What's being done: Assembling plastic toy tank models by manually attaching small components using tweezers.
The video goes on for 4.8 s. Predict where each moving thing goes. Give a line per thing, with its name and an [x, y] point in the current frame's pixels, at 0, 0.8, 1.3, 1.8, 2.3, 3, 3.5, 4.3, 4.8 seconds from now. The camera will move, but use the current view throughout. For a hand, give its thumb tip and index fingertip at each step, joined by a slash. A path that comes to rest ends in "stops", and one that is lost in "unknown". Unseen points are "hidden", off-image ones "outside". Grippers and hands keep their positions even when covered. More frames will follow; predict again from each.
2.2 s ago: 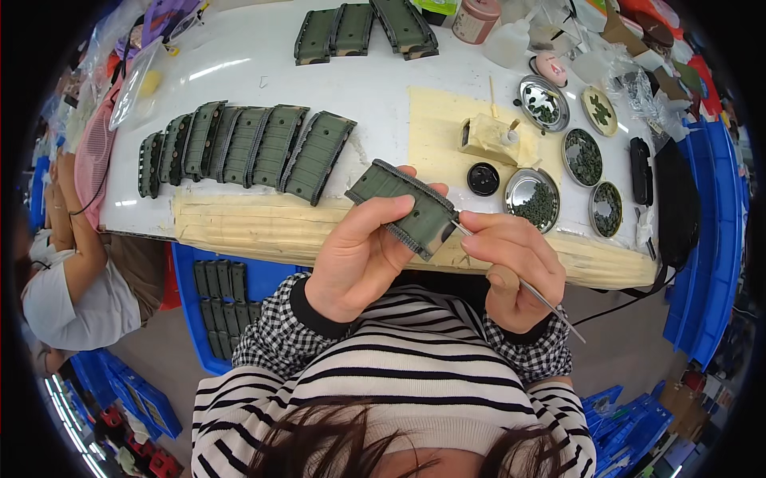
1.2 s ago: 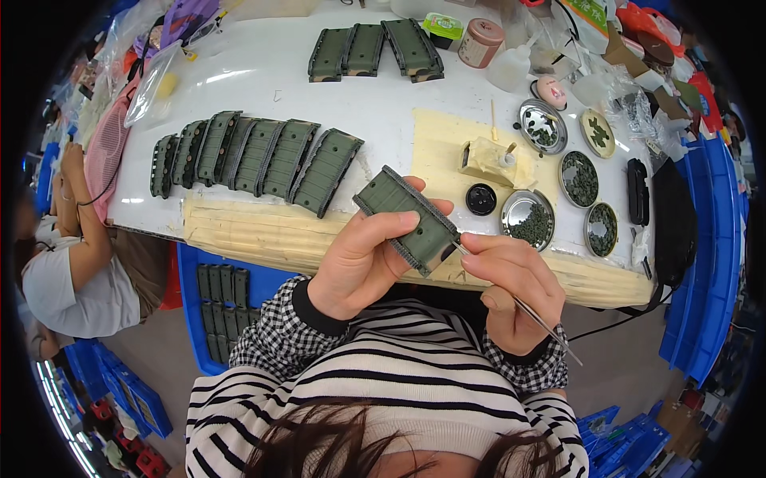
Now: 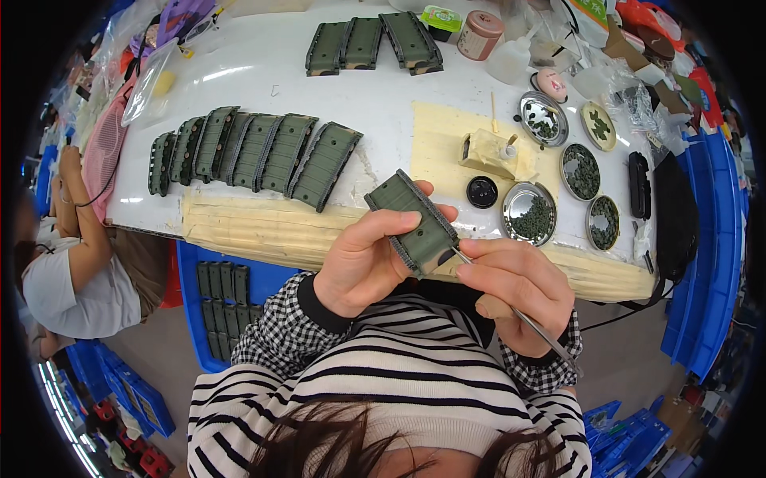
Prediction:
green camouflage toy tank hull: [413, 222] [417, 218] [459, 241] [465, 261] [464, 257] [418, 201] [417, 193] [431, 195] [430, 192]
metal tweezers: [517, 311] [569, 234] [566, 286] [547, 265] [542, 263] [537, 221] [562, 257] [521, 276] [511, 294]
left hand: [406, 216]/[430, 185] [423, 220]/[419, 171] [444, 208]/[461, 227] [452, 213]/[457, 247] [446, 213]/[456, 245] [398, 191]/[405, 137] [391, 181]/[400, 138] [405, 183]/[416, 142] [403, 182]/[409, 134]
right hand: [464, 303]/[465, 267] [543, 217]/[535, 215] [513, 262]/[515, 236] [500, 269]/[490, 239] [502, 258]/[484, 237] [502, 200]/[498, 197] [526, 227]/[510, 219] [480, 261]/[470, 238] [459, 278]/[462, 244]

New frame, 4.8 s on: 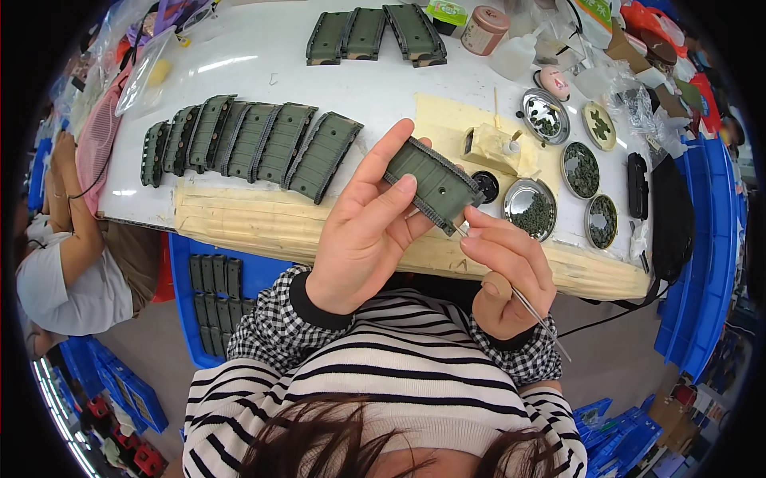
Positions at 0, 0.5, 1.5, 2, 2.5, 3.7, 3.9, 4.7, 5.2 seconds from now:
green camouflage toy tank hull: [432, 185] [432, 186] [432, 188] [431, 188] [455, 216] [451, 210] [453, 217] [411, 187] [410, 189]
metal tweezers: [513, 290] [513, 292] [511, 295] [511, 294] [526, 250] [520, 232] [526, 239] [511, 297] [509, 299]

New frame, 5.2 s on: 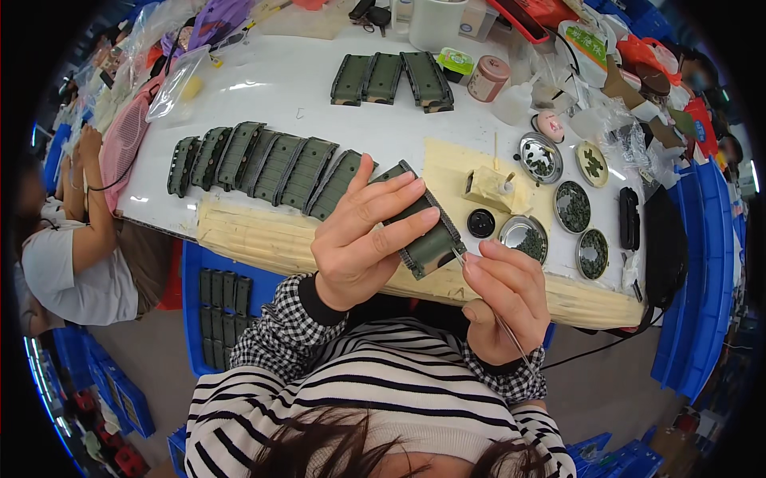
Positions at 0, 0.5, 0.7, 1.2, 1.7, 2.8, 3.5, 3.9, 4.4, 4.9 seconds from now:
green camouflage toy tank hull: [416, 221] [415, 222] [413, 222] [394, 223] [403, 242] [411, 248] [430, 251] [430, 246] [439, 258] [439, 260]
metal tweezers: [498, 317] [492, 316] [489, 317] [607, 275] [580, 208] [599, 223] [507, 276] [512, 289] [492, 295] [474, 301]
left hand: [410, 233]/[436, 209] [396, 232]/[430, 203] [392, 234]/[428, 203] [402, 237]/[404, 198] [387, 220]/[424, 193] [417, 241]/[425, 201] [440, 246]/[446, 251] [442, 251]/[446, 241] [434, 265]/[404, 177] [438, 275]/[421, 195]
right hand: [450, 303]/[463, 265] [446, 299]/[455, 263] [443, 301]/[452, 262] [606, 238]/[580, 227] [570, 207]/[575, 203] [584, 214]/[586, 199] [459, 258]/[457, 241] [460, 264]/[469, 249] [480, 246]/[485, 229] [484, 261]/[484, 232]

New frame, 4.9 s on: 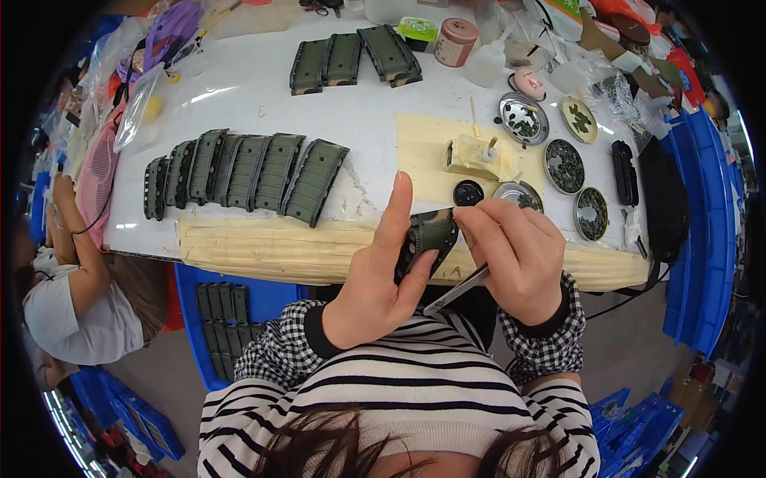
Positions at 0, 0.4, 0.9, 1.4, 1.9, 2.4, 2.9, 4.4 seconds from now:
green camouflage toy tank hull: [426, 244] [427, 245] [418, 243] [413, 243] [417, 243] [414, 244] [424, 260] [428, 240]
metal tweezers: [470, 282] [465, 294] [614, 222] [601, 207] [571, 261] [485, 280] [479, 305] [545, 273]
left hand: [428, 258]/[395, 176] [427, 261]/[394, 180] [421, 241]/[393, 163] [416, 237]/[381, 161] [423, 239]/[438, 219] [407, 227]/[424, 241] [425, 242]/[431, 214] [431, 252]/[416, 170]
right hand: [476, 238]/[471, 206] [467, 248]/[466, 214] [601, 212]/[606, 207] [599, 205]/[603, 201] [530, 228]/[530, 207] [429, 253]/[427, 229] [457, 257]/[453, 235] [499, 219]/[504, 200]

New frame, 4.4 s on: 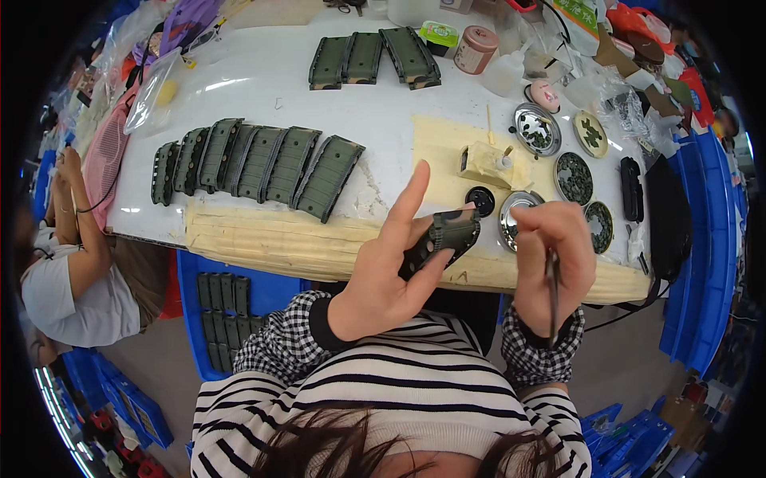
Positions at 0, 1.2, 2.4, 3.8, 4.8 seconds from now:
green camouflage toy tank hull: [440, 241] [425, 270] [421, 243] [419, 241] [436, 228]
metal tweezers: [553, 281] [558, 243] [568, 256] [546, 217] [527, 280]
left hand: [442, 253]/[434, 172] [415, 221]/[460, 223] [443, 260]/[419, 172] [444, 259]/[413, 170] [434, 242]/[429, 174]
right hand: [511, 225]/[517, 207] [513, 199]/[500, 196] [538, 196]/[527, 190] [515, 181]/[519, 162] [484, 243]/[488, 214]

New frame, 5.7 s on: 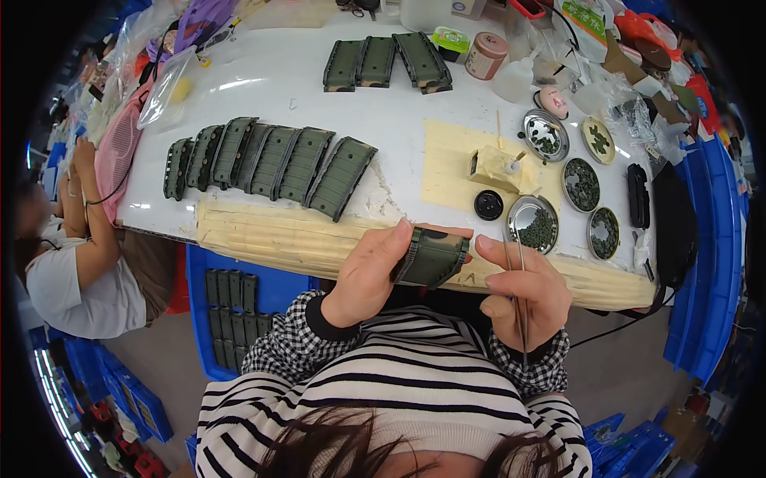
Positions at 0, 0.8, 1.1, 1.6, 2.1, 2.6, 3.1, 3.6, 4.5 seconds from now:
green camouflage toy tank hull: [430, 257] [371, 228] [257, 161] [262, 148] [261, 152] stops
metal tweezers: [517, 290] [560, 270] [551, 278] [566, 279] [581, 270] [568, 246] [570, 233] [564, 230] [507, 318]
green camouflage toy tank hull: [342, 66] [342, 66] [342, 66] [342, 66] [340, 64] [253, 81] [386, 212] [428, 235] [452, 252]
left hand: [396, 212]/[457, 235] [369, 215]/[378, 167] [285, 156]/[254, 124] [276, 125]/[254, 104] [340, 52]/[316, 69] [235, 71]/[252, 68] [385, 203]/[385, 165] [419, 222]/[434, 234] [442, 222]/[455, 250]
right hand: [463, 299]/[491, 276] [569, 283]/[544, 242] [555, 275]/[531, 242] [567, 276]/[543, 240] [569, 257]/[581, 226] [548, 230]/[549, 222] [541, 218]/[542, 209] [536, 216]/[537, 205] [462, 309]/[470, 265]

